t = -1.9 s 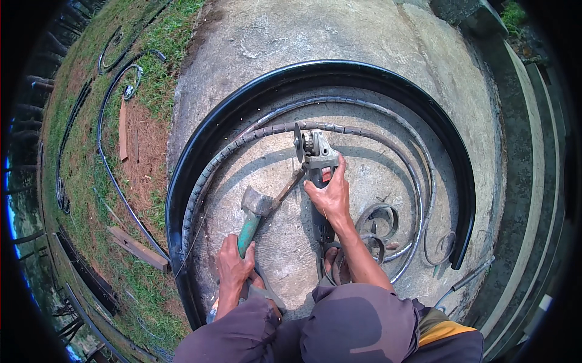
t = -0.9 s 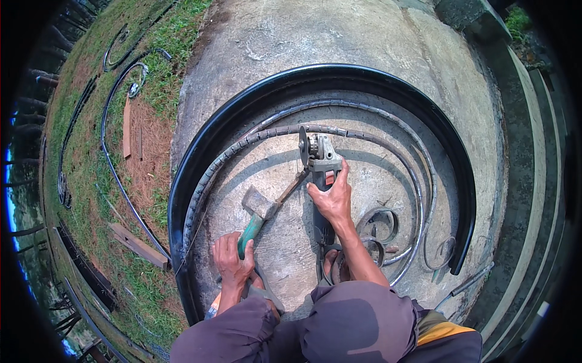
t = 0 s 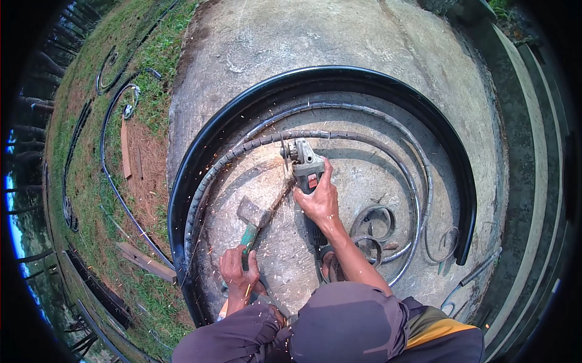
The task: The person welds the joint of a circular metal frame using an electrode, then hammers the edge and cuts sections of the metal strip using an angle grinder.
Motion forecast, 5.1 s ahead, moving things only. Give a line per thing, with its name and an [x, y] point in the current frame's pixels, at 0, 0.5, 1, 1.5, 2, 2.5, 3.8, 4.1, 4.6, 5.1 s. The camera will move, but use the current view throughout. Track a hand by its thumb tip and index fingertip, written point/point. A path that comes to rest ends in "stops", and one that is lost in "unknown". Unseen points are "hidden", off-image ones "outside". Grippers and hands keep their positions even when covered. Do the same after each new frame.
angle grinder: [309, 183] [306, 184] [302, 185] [299, 183] [299, 187] [297, 187] [306, 188] stops
green-handled hammer: [249, 236] [248, 235] [243, 239] [219, 199] [220, 196] [217, 192] stops
left hand: [251, 254]/[245, 248] [250, 259]/[242, 251] [242, 267]/[231, 253] [230, 226]/[225, 235] [230, 222]/[225, 232] [228, 217]/[224, 225] stops

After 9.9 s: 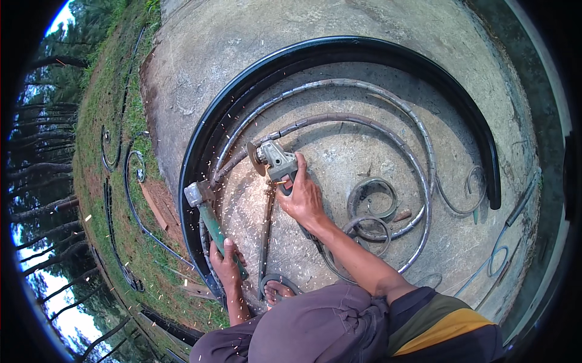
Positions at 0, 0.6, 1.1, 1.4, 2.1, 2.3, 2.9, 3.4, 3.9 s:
angle grinder: [286, 181] [287, 183] [291, 188] [297, 186] [296, 183] [296, 183] [293, 180] [293, 179] [302, 182]
right hand: [278, 191]/[303, 152] [279, 191]/[302, 152] [282, 197]/[305, 156] [289, 194]/[312, 155] [290, 193]/[312, 152] [287, 193]/[311, 151] [286, 189]/[311, 149] [282, 186]/[308, 148] [294, 190]/[318, 152]

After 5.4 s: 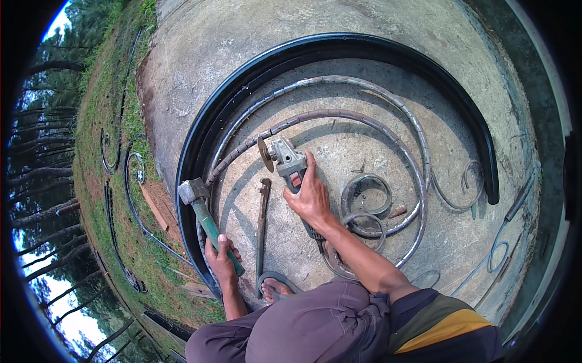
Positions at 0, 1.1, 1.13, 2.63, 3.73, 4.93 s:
angle grinder: [295, 181] [293, 179] [293, 179] [292, 178] [310, 184] [298, 216]
green-handled hammer: [206, 220] [206, 220] [207, 220] [206, 221] [248, 235] [251, 235]
left hand: [220, 233]/[224, 240] [221, 233]/[225, 239] [221, 233]/[225, 239] [221, 233]/[224, 238] [250, 253]/[239, 247] [321, 267]/[300, 240]
right hand: [287, 187]/[311, 149] [283, 185]/[310, 149] [283, 185]/[310, 149] [282, 185]/[309, 149] [292, 180]/[317, 143] [276, 230]/[294, 199]

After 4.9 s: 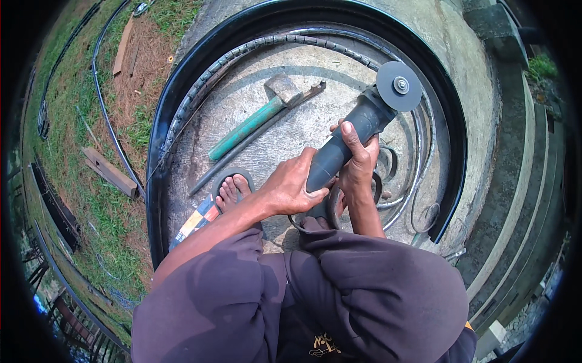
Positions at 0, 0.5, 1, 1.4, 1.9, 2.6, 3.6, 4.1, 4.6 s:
angle grinder: [355, 132] [409, 167] [460, 248] [454, 226] [445, 225] [464, 209] hidden hidden hidden
green-handled hammer: [255, 121] [255, 121] [255, 121] [255, 121] [255, 121] [255, 121] [255, 121] [265, 115] [262, 115]
left hand: [325, 193]/[316, 156] [331, 207]/[339, 176] [237, 149]/[238, 142] [207, 140]/[206, 129] [169, 160]/[165, 144] [245, 153]/[244, 133] [219, 76]/[213, 56] [267, 124]/[258, 100] [261, 123]/[253, 111]
right hand: [344, 124]/[357, 117] [391, 168]/[409, 159] [450, 249]/[467, 246] [448, 227]/[454, 229] [441, 228]/[440, 230] [456, 209]/[462, 204] [427, 156]/[438, 151] [429, 157]/[433, 162] [428, 152]/[431, 160]

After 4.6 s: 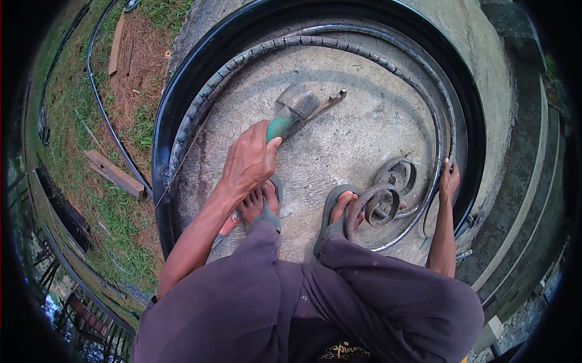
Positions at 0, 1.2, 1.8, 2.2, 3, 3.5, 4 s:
green-handled hammer: [276, 129] [186, 87] [184, 90] [185, 90] [184, 95] [184, 96] [176, 105]
left hand: [276, 140]/[266, 125] [181, 89]/[174, 97] [180, 93]/[170, 96] [181, 94]/[167, 103] [187, 106]/[167, 101] [188, 106]/[169, 90] [176, 116]/[153, 88]
right hand: [447, 157]/[448, 163] [437, 108]/[442, 97] [440, 94]/[443, 83] [443, 76]/[444, 65] [361, 55]/[353, 26] [349, 48]/[340, 18] [277, 62]/[264, 37]

